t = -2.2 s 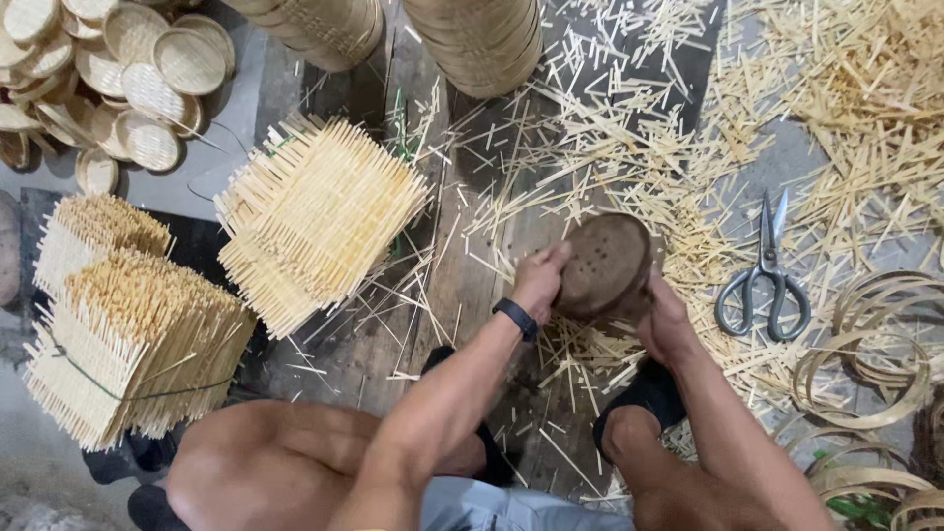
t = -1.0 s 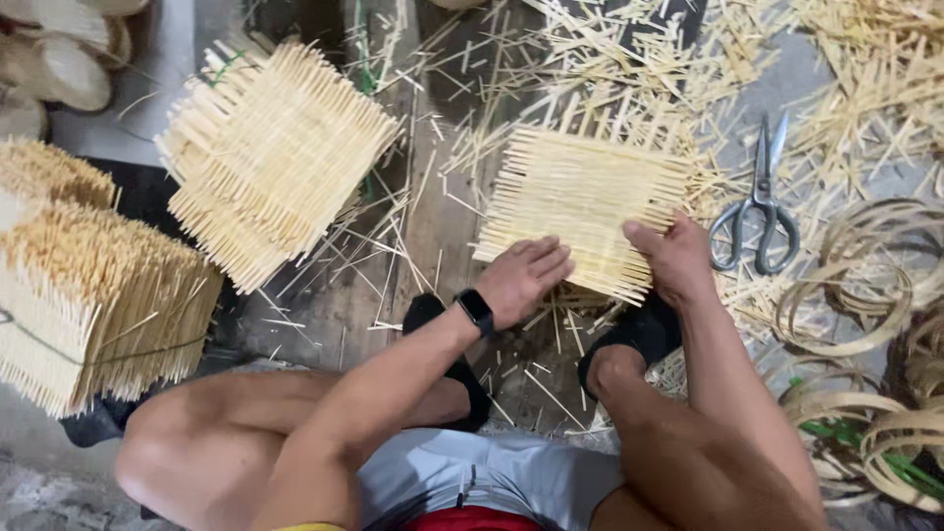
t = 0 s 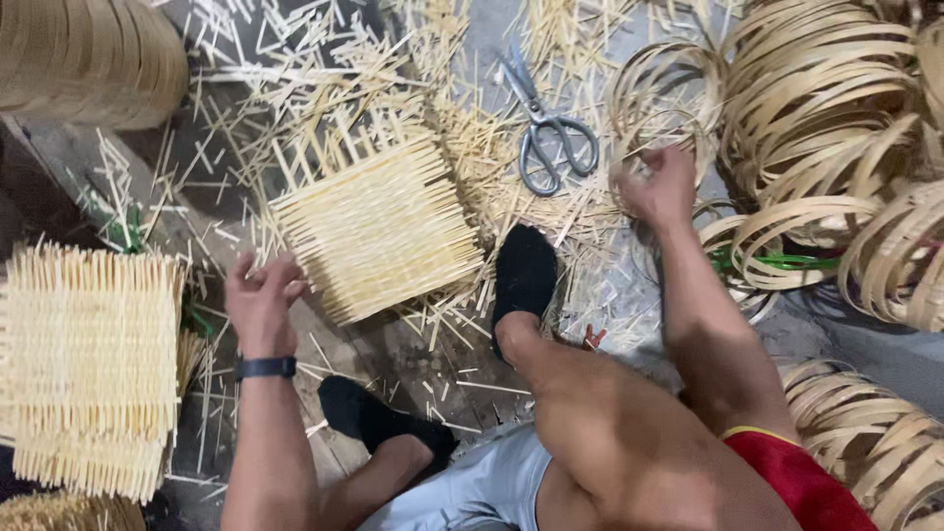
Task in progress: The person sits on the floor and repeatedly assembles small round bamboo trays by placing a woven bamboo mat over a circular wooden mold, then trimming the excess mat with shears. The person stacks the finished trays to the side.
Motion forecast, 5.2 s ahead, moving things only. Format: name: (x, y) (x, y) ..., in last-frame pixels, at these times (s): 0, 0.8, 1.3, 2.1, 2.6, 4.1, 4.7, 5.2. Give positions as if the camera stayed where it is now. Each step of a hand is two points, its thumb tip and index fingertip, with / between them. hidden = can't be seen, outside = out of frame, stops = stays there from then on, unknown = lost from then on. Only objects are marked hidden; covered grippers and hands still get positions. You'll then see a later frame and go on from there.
bamboo rim hoop: (667, 115) (645, 149) (534, 202) (491, 340) (395, 278) (395, 213) (405, 217) (398, 209)
left hand: (290, 259)/(253, 251) (501, 137)/(527, 157) (404, 192)/(436, 208) (304, 223)/(386, 278) (264, 222)/(293, 233) (339, 228)/(331, 228) (350, 231)/(341, 224) (362, 162)/(365, 152)
right hand: (620, 168)/(642, 161) (655, 268)/(639, 256) (651, 207)/(672, 147) (360, 293)/(387, 268) (432, 166)/(461, 219) (439, 185)/(443, 174) (449, 186)/(451, 177) (389, 274)/(366, 219)

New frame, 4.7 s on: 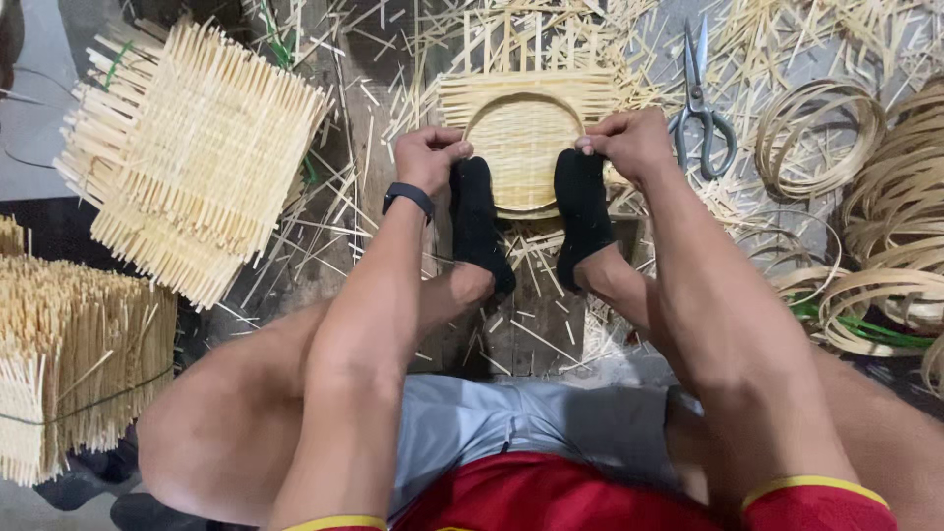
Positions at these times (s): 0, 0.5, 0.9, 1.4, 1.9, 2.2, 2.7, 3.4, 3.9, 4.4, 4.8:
round wooden mold: hidden hidden hidden hidden (518, 146) (524, 138) (534, 140) (547, 143) (549, 150) (545, 144) (538, 150)
woven bamboo mat: (525, 140) (543, 109) (533, 114) (538, 129) (546, 147) (553, 126) (566, 122) (563, 131) (566, 135) (567, 125) (557, 131)
bamboo rim hoop: (525, 152) (537, 135) (534, 137) (526, 147) (518, 148) (521, 141) (531, 140) (544, 146) (545, 152) (545, 144) (535, 150)
metal shears: (696, 106) (696, 106) (696, 106) (696, 106) (696, 106) (689, 111) (731, 105) (629, 144) (630, 132) (625, 126) (617, 132)
left hand: (468, 144)/(461, 134) (531, 75)/(533, 69) (527, 74)/(526, 79) (529, 92)/(519, 85) (499, 215)/(511, 201) (548, 163)/(480, 109) (542, 189)/(531, 98) (569, 177)/(515, 115) (548, 195)/(540, 116) (549, 183)/(534, 104) (561, 185)/(513, 110)
right hand: (581, 138)/(587, 132) (494, 195)/(502, 132) (543, 83)/(551, 76) (593, 54)/(576, 74) (681, 188)/(700, 176) (655, 179)/(685, 155) (654, 168)/(659, 175) (610, 187)/(650, 173) (629, 168)/(654, 153) (635, 157)/(644, 142) (627, 159)/(646, 142)

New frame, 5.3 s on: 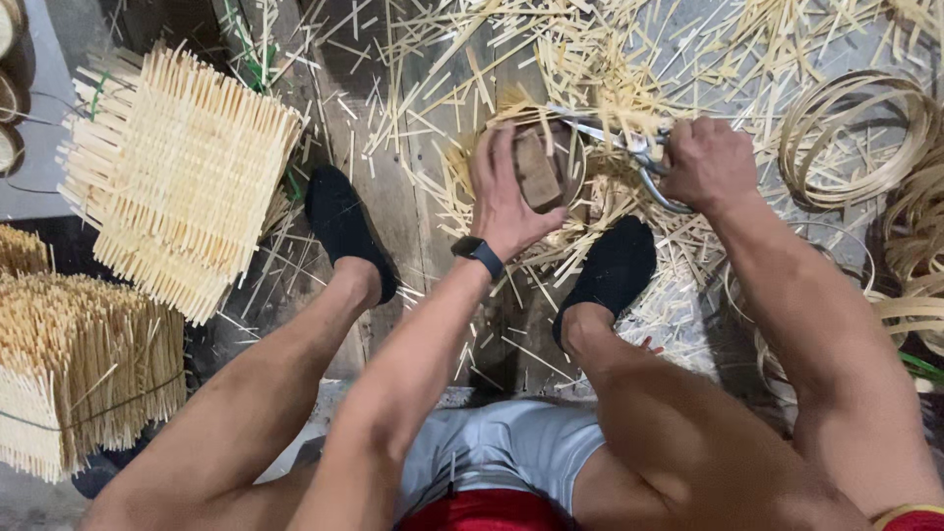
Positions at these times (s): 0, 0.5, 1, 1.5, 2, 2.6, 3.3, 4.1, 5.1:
round wooden mold: (531, 165) (531, 166) (540, 170) (540, 165) (539, 170) (545, 187) (547, 184) (539, 160) (613, 199)
woven bamboo mat: (531, 165) (531, 163) (540, 165) (539, 163) (539, 170) (545, 185) (545, 184) (536, 160) (486, 151)
bamboo rim hoop: (528, 165) (529, 166) (538, 170) (539, 164) (538, 170) (545, 184) (545, 184) (536, 160) (486, 151)
metal shears: (640, 148) (629, 146) (639, 155) (620, 140) (623, 142) (711, 102) stops
left hand: (564, 210)/(506, 133) (558, 197)/(508, 132) (544, 209)/(547, 131) (570, 198)/(549, 131) (539, 222)/(574, 159) (538, 135)/(529, 126) (501, 180)/(497, 178) (507, 192)/(508, 188) (533, 195)/(526, 166)
right hand: (659, 161)/(683, 144) (653, 166)/(673, 146) (645, 175)/(684, 151) (636, 169)/(677, 142) (647, 164)/(681, 162) (628, 180)/(645, 153) (596, 190)/(595, 193) (590, 185)/(592, 184) (648, 211)/(612, 199)

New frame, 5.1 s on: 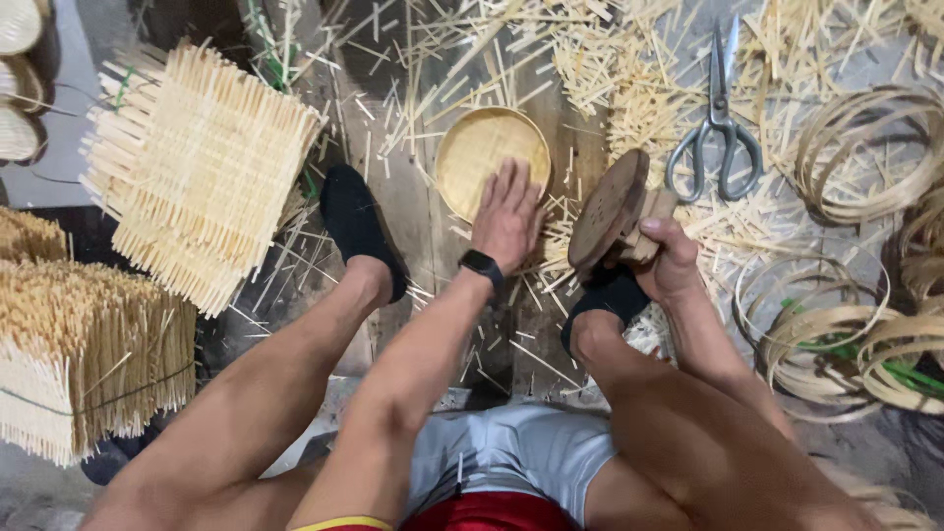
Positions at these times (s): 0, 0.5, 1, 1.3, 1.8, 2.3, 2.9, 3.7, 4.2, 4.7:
round wooden mold: (617, 212) (613, 216) (605, 212) (545, 163) (520, 160) (520, 160) hidden hidden hidden hidden
woven bamboo mat: (218, 153) (218, 153) (218, 153) (218, 153) (214, 154) (178, 148) (541, 165) (550, 164) stops
bamboo rim hoop: hidden hidden hidden hidden hidden hidden hidden (892, 150) (885, 215) (645, 347)
right hand: (651, 225)/(616, 213) (645, 221)/(614, 209) (640, 219)/(617, 201) (626, 143)/(573, 144) (591, 185)/(580, 206) (605, 188)/(590, 195) (582, 180)/(585, 160) (820, 172)/(834, 175) (767, 280)/(744, 257) (633, 241)/(648, 220)

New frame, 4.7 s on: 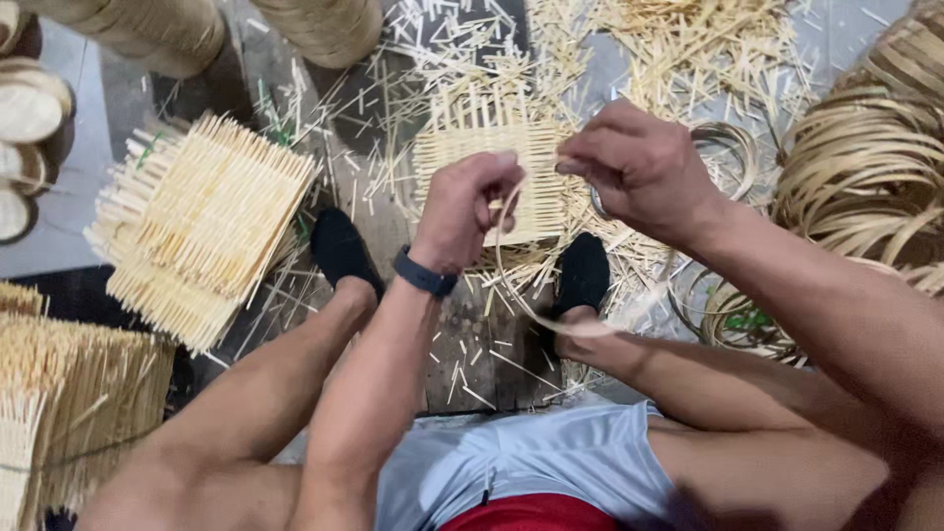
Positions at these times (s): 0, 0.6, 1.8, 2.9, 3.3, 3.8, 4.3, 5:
woven bamboo mat: (487, 180) (487, 180) (487, 180) (487, 180) (487, 180) (493, 182) (486, 192) (487, 159)
bamboo rim hoop: (581, 251) (495, 217) (485, 188) (481, 198) (485, 197) (491, 191) (487, 195) (474, 157)
left hand: (509, 137)/(523, 164) (402, 106)/(459, 142) (432, 180)/(426, 177) (434, 201)/(426, 196) (436, 200)/(426, 195) (475, 152)/(476, 143) (474, 142)/(474, 151) (471, 198)/(470, 192)
right hand: (558, 165)/(564, 152) (491, 193)/(506, 188) (535, 176)/(539, 169) (527, 183)/(532, 176) (527, 179)/(529, 175) (461, 255)/(462, 202) (483, 138)/(496, 144) (666, 165)/(688, 171)

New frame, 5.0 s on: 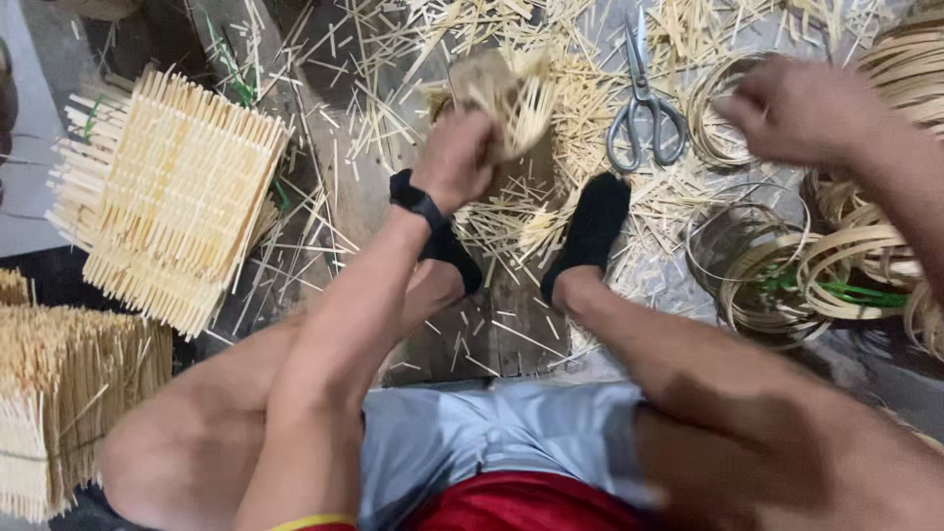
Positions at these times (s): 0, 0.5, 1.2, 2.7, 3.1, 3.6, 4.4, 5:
round wooden mold: (484, 91) (491, 155) (500, 156) (514, 153) (514, 160) stops
woven bamboo mat: (509, 106) (503, 153) (504, 157) (515, 150) (514, 157) (512, 155) (518, 160) (518, 160)
bamboo rim hoop: (494, 103) (492, 157) (499, 159) (512, 154) (512, 160) stops
metal shears: (642, 97) (648, 133) (577, 189) (601, 155) (606, 153) (593, 151) (610, 146) (590, 157)
left hand: (490, 152)/(488, 145) (520, 164)/(447, 128) (515, 189)/(489, 114) (546, 174)/(484, 118) (535, 193)/(486, 121) (528, 191)/(505, 127) (516, 202)/(538, 147) (536, 201)/(507, 126)
right hand: (723, 114)/(750, 120) (636, 189)/(658, 167) (561, 208)/(571, 222) (616, 171)/(641, 150) (618, 161)/(639, 153) (608, 172)/(634, 143) (616, 179)/(649, 143) (611, 166)/(627, 147)

